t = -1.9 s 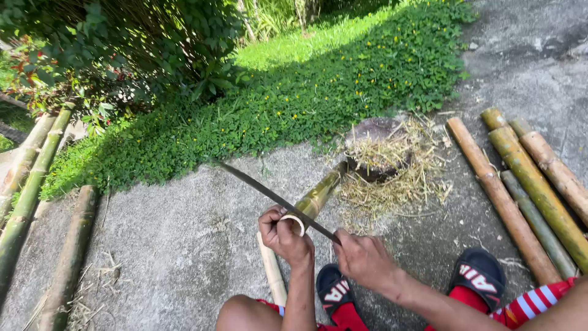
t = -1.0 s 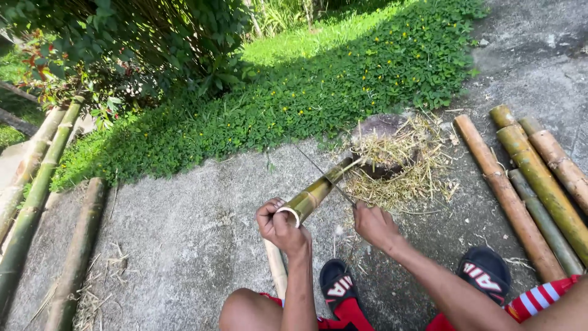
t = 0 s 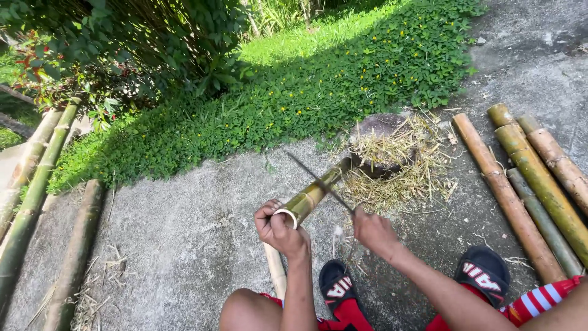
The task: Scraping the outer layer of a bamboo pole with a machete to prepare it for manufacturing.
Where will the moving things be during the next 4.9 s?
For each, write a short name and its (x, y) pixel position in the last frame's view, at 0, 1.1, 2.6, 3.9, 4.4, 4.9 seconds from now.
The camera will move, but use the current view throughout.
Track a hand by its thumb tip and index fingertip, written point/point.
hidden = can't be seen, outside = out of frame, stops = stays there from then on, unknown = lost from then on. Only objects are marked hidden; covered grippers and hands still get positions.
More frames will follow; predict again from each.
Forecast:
machete: (322, 183) (283, 200) (301, 192) (310, 192) (289, 192) (290, 199)
left hand: (280, 215)/(274, 213) (291, 216)/(287, 215) (296, 223)/(292, 218) (294, 221)/(290, 217) (290, 220)/(285, 217) (289, 220)/(283, 217)
right hand: (359, 215)/(358, 222) (341, 246)/(342, 240) (354, 227)/(354, 229) (353, 240)/(355, 240) (344, 237)/(347, 229) (342, 237)/(343, 239)

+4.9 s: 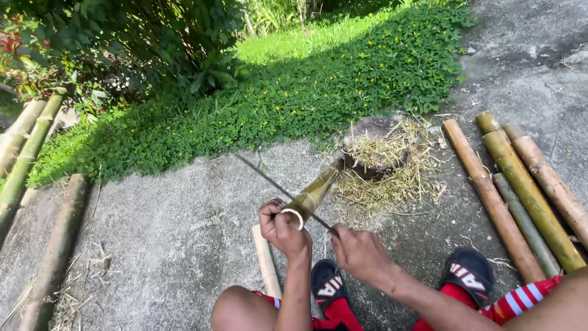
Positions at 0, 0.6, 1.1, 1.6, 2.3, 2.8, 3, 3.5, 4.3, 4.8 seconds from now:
machete: (287, 194) (308, 185) (296, 184) (321, 183) (288, 189) (319, 185) (302, 197) (312, 186) (315, 189) (308, 184)
right hand: (336, 234)/(337, 235) (347, 226)/(349, 230) (340, 227)/(343, 225) (353, 224)/(354, 224) (338, 232)/(341, 230) (350, 224)/(354, 228) (340, 238)/(343, 240) (349, 227)/(349, 229) (349, 227)/(349, 229) (339, 228)/(340, 231)

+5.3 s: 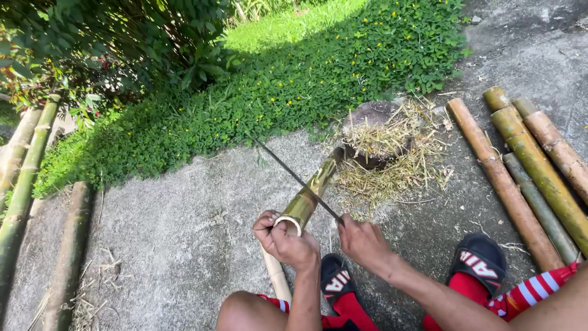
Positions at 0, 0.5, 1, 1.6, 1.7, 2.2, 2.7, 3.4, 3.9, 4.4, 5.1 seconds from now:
machete: (300, 181) (278, 193) (285, 188) (295, 185) (276, 194) (270, 201) (276, 189) (267, 195) (274, 195) (289, 186) (280, 191)
right hand: (341, 226)/(343, 226) (336, 242)/(339, 235) (336, 234)/(338, 231) (335, 228)/(339, 226) (333, 238)/(336, 230) (332, 235)/(335, 232) (334, 232)/(335, 230) (334, 235)/(335, 232) (334, 239)/(335, 233) (340, 230)/(342, 231) (333, 231)/(337, 229)

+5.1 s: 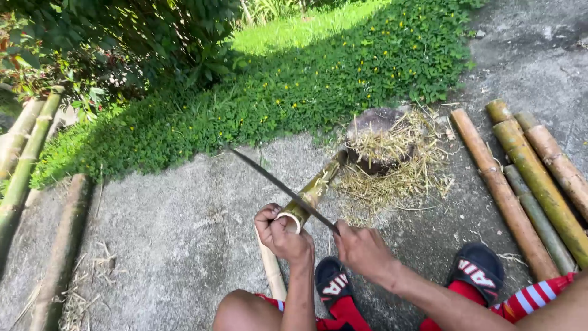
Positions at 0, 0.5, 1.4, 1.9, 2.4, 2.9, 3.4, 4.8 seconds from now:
machete: (285, 188) (274, 192) (283, 185) (276, 187) (302, 177) (377, 198) (387, 197) (301, 173)
short green-yellow bamboo pole: (313, 190) (311, 189) (308, 185) (308, 187) (309, 187) (290, 160) (301, 141) (323, 181)
left hand: (283, 221)/(274, 217) (282, 219)/(273, 216) (277, 215)/(267, 212) (280, 216)/(270, 215) (280, 216)/(269, 213) (242, 160)/(233, 151) (286, 125)/(259, 102) (318, 203)/(282, 178)
right hand: (337, 231)/(341, 229) (331, 235)/(333, 228) (334, 238)/(333, 229) (333, 231)/(336, 223) (344, 223)/(347, 222) (396, 241)/(395, 246) (398, 241)/(397, 242) (351, 223)/(350, 218)

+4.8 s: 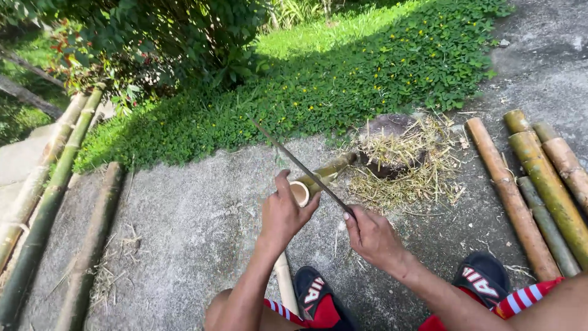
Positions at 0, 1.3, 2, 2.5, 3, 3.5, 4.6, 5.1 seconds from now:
machete: (303, 168) (295, 159) (279, 175) (295, 171) (279, 163) (303, 162) (269, 155) (303, 166)
short green-yellow bamboo pole: (323, 176) (323, 163) (324, 166) (323, 172) (322, 164) (318, 166) stops
left hand: (318, 195)/(286, 172) (323, 198)/(296, 180) (321, 198)/(293, 184) (318, 200)/(290, 183) (299, 182)/(290, 175) (291, 178)/(284, 174) (291, 174)/(279, 168) (296, 176)/(282, 169)
right hand: (347, 216)/(347, 212) (341, 196)/(344, 190) (340, 212)/(340, 207) (343, 208)/(344, 210) (334, 207)/(336, 201) (342, 197)/(346, 196) (322, 203)/(325, 194) (337, 197)/(338, 199)

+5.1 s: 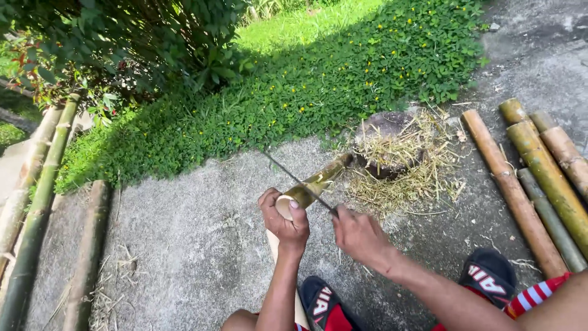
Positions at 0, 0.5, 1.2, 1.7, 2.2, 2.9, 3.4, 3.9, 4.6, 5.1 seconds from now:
machete: (300, 184) (323, 170) (316, 176) (274, 192) (270, 193) (276, 188) (277, 192) (278, 191) (270, 193) (321, 179)
left hand: (294, 201)/(278, 193) (294, 200)/(278, 192) (297, 210)/(280, 202) (295, 214)/(276, 207) (292, 213)/(276, 208) (300, 217)/(279, 210) (300, 214)/(281, 208) (302, 215)/(282, 207) (306, 219)/(284, 212) (310, 218)/(290, 206)
right hand: (339, 216)/(341, 217) (362, 207)/(361, 211) (352, 212)/(353, 216) (329, 229)/(330, 225) (329, 234)/(332, 226) (332, 233)/(334, 226) (330, 227)/(332, 221) (331, 229)/(333, 229) (332, 236)/(335, 231) (363, 221)/(366, 226)

